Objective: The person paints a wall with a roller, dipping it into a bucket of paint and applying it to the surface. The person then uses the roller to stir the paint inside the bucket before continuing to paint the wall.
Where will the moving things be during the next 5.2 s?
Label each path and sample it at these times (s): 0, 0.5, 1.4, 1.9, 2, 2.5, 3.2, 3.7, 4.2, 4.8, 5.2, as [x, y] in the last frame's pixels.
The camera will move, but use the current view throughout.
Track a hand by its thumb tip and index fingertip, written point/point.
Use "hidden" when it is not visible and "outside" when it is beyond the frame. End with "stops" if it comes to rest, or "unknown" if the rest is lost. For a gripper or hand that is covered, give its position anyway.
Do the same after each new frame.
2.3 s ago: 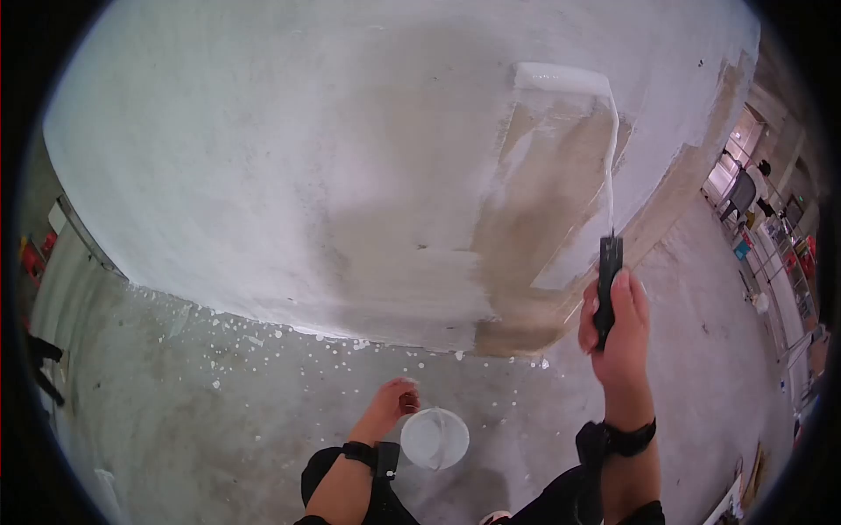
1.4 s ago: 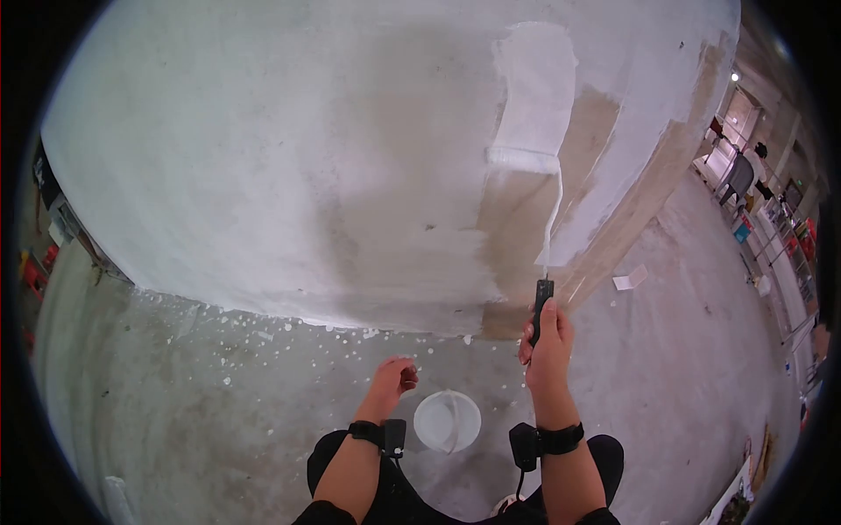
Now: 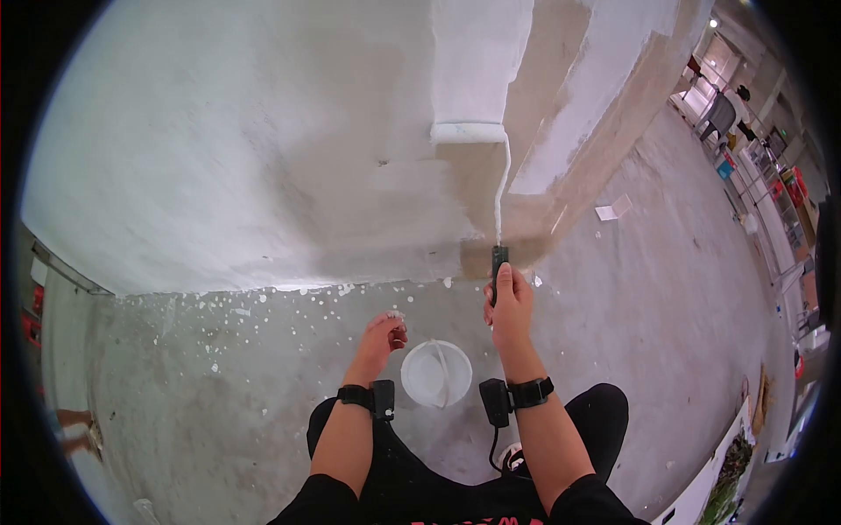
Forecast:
paint roller with black handle: [498, 201] [482, 248] [500, 191] [424, 193] [459, 194] [469, 224] [442, 210] [461, 219] [440, 230] [446, 245] [438, 275]
left hand: [398, 319]/[400, 320] [401, 318]/[403, 319] [392, 319]/[394, 320] [393, 317]/[396, 317] [393, 317]/[396, 316] [389, 318]/[394, 317] [383, 321]/[388, 320] [381, 321]/[386, 321] [382, 322]/[387, 320] [404, 325]/[408, 321] [477, 323]/[490, 321]
right hand: [507, 265]/[491, 277] [490, 296]/[481, 313] [550, 246]/[564, 252] [477, 229]/[498, 229] [509, 232]/[529, 234] [494, 288]/[489, 299] [459, 277]/[467, 287] [472, 288]/[470, 303] [453, 290]/[453, 304] [456, 298]/[457, 312] [481, 341]/[478, 329]

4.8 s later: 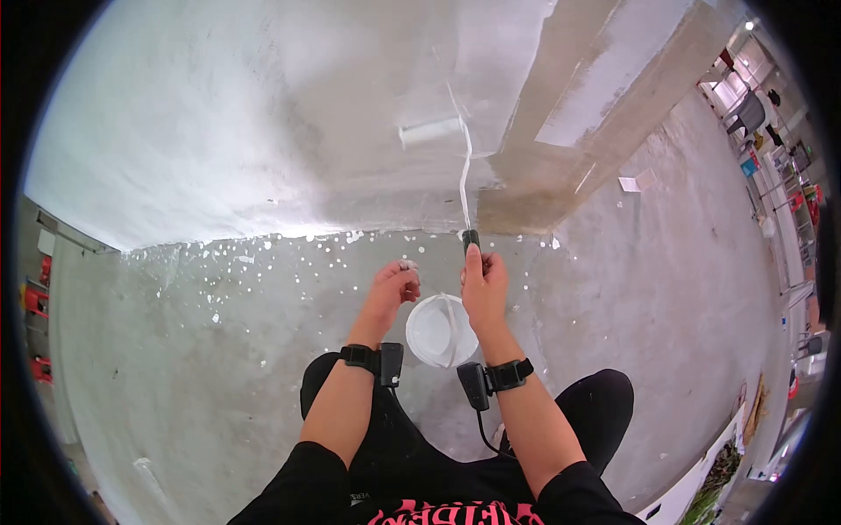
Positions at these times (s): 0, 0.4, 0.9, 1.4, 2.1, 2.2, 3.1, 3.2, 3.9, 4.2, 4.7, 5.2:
paint roller with black handle: [464, 188] [453, 218] [396, 179] [530, 174] [634, 198] [627, 199] [528, 139] [547, 96] outside [594, 80] [573, 105] hidden
left hand: [412, 274]/[417, 270] [494, 276]/[508, 276] [415, 211]/[418, 227] [560, 213]/[547, 223] [650, 243]/[643, 253] [636, 250]/[628, 263] [535, 194]/[537, 216] [553, 160]/[553, 188] [663, 27]/[653, 65] [601, 150]/[594, 180] [574, 178]/[576, 214] outside
right hand: [472, 247]/[472, 262] [496, 296]/[494, 283] [518, 302]/[514, 289] [516, 304]/[517, 305] [519, 317]/[520, 313] [519, 322]/[517, 310] [510, 325]/[512, 328] [508, 328]/[508, 330] [507, 326]/[505, 323] stops

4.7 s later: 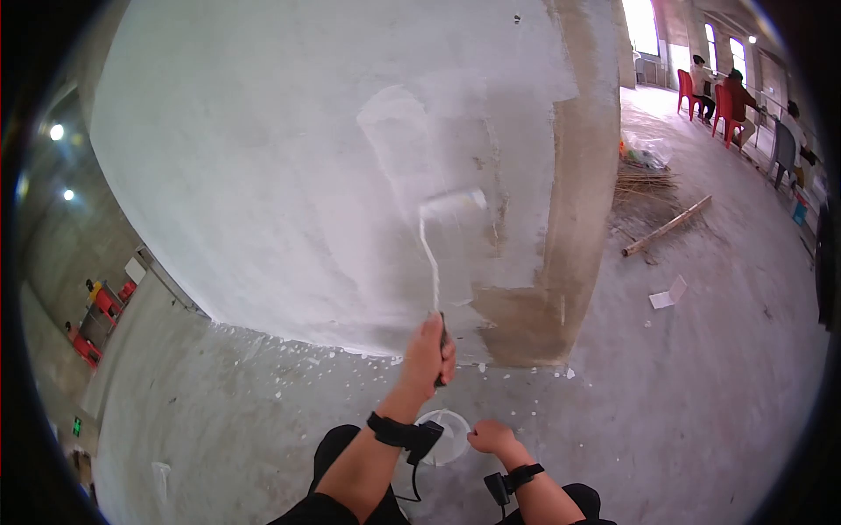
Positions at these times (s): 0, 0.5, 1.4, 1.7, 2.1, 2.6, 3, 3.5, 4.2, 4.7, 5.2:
paint roller with black handle: [435, 269] [358, 166] [499, 175] [524, 205] [521, 232] [374, 199] [421, 206] [493, 242] [468, 196] [475, 236] [493, 317]
left hand: [436, 315]/[445, 337] [361, 187]/[378, 200] [512, 198]/[541, 221] [541, 237]/[559, 264] [533, 271]/[545, 302] [370, 215]/[390, 234] [426, 228]/[455, 255] [510, 282]/[518, 309] [475, 243]/[476, 276] [484, 282]/[480, 300] [498, 351]/[494, 364]
right hand: [469, 435]/[475, 436] [472, 434]/[478, 434] [467, 430]/[468, 430] [469, 432]/[466, 418] [467, 438]/[469, 432] [470, 436]/[475, 435] [473, 436]/[478, 435] [473, 440]/[471, 429] [474, 440]/[480, 440] [482, 443]/[488, 445] [496, 442]/[501, 443]

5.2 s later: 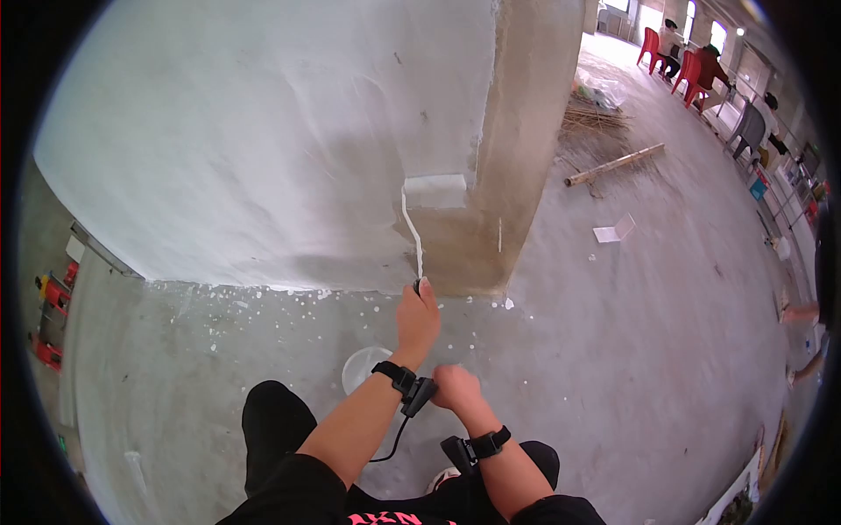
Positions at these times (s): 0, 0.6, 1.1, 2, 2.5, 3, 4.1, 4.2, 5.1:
paint roller with black handle: [418, 241] [398, 257] [395, 276] [320, 82] outside [362, 190] [299, 112] [280, 75] [345, 219]
left hand: [426, 281]/[422, 297] [399, 304]/[404, 320] [395, 321]/[408, 326] [312, 146]/[327, 166] outside [360, 244]/[363, 256] [292, 172]/[309, 188] [274, 138]/[292, 155] [345, 267]/[351, 277]
right hand: [432, 387]/[438, 387] [450, 357]/[459, 365] [403, 339]/[394, 339] [343, 166]/[326, 185] outside/[244, 21] [371, 260]/[353, 271] [317, 193]/[307, 203] [302, 157]/[290, 174] [354, 283]/[338, 296]

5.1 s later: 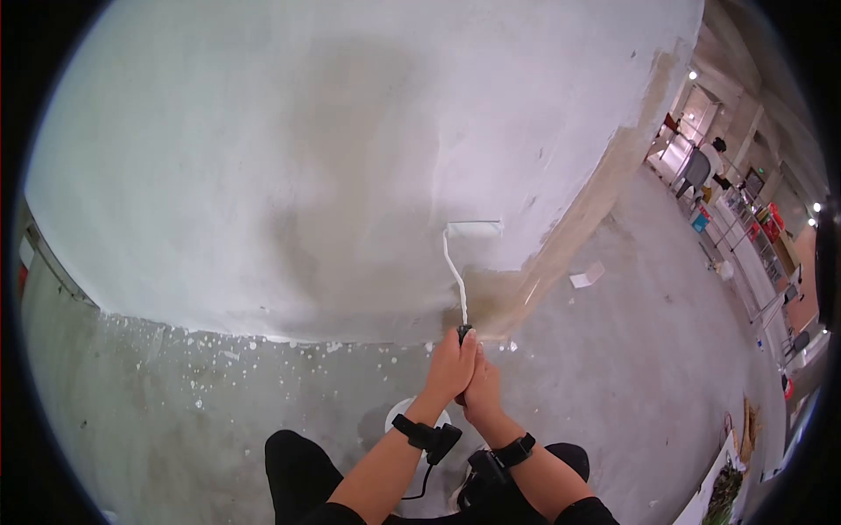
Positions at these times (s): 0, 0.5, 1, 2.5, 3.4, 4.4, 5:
paint roller with black handle: [461, 285] [420, 307] [407, 133] [450, 309] [573, 37] [447, 294] [504, 219]
left hand: [470, 330]/[462, 337] [429, 350]/[429, 359] [417, 202]/[417, 222] [450, 352]/[448, 363] [584, 74]/[585, 106] [455, 336]/[453, 347] [500, 272]/[487, 288]
right hand: [480, 343]/[458, 356] [438, 367]/[422, 377] [434, 226]/[403, 246] [467, 401]/[477, 407] [519, 344]/[517, 361] [539, 333]/[538, 356] [551, 329]/[548, 353]

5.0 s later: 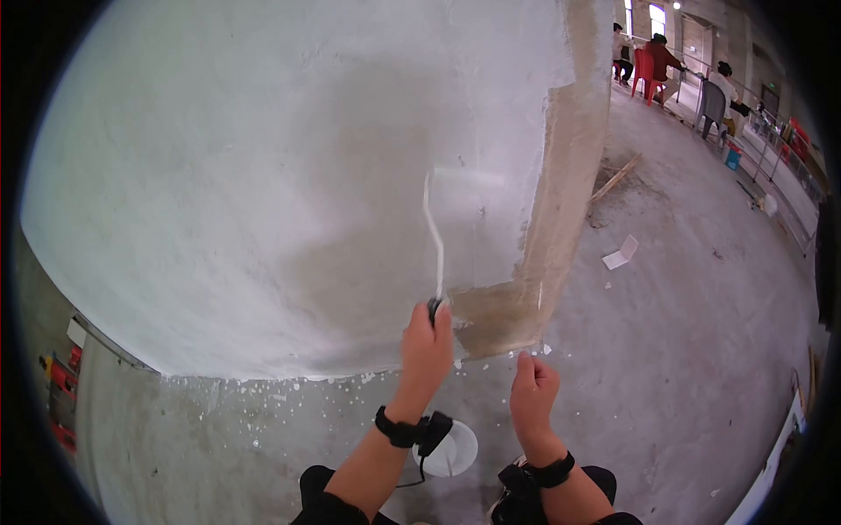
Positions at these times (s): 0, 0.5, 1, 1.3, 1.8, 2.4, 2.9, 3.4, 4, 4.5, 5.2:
paint roller with black handle: [440, 247] outside [493, 208] [483, 304] [472, 339] [505, 241] [469, 281] [491, 320] [512, 322] [514, 243] [521, 234]
left hand: [443, 306]/[437, 323] [502, 20]/[525, 59] [516, 265]/[520, 287] [496, 344]/[497, 358] [480, 374]/[478, 382] [508, 303]/[516, 314] [435, 354]/[428, 336] [396, 434]/[386, 420] [307, 423]/[307, 421] [334, 411]/[334, 415] [359, 398]/[358, 401]
right hand: [521, 356]/[522, 381] [535, 349]/[533, 377] [589, 333]/[579, 358] [597, 338]/[587, 366] [595, 338]/[583, 367] [557, 329]/[550, 345] [429, 358]/[430, 337] [437, 373]/[441, 369] [487, 344]/[481, 364] [485, 293]/[486, 307] [490, 284]/[493, 302]

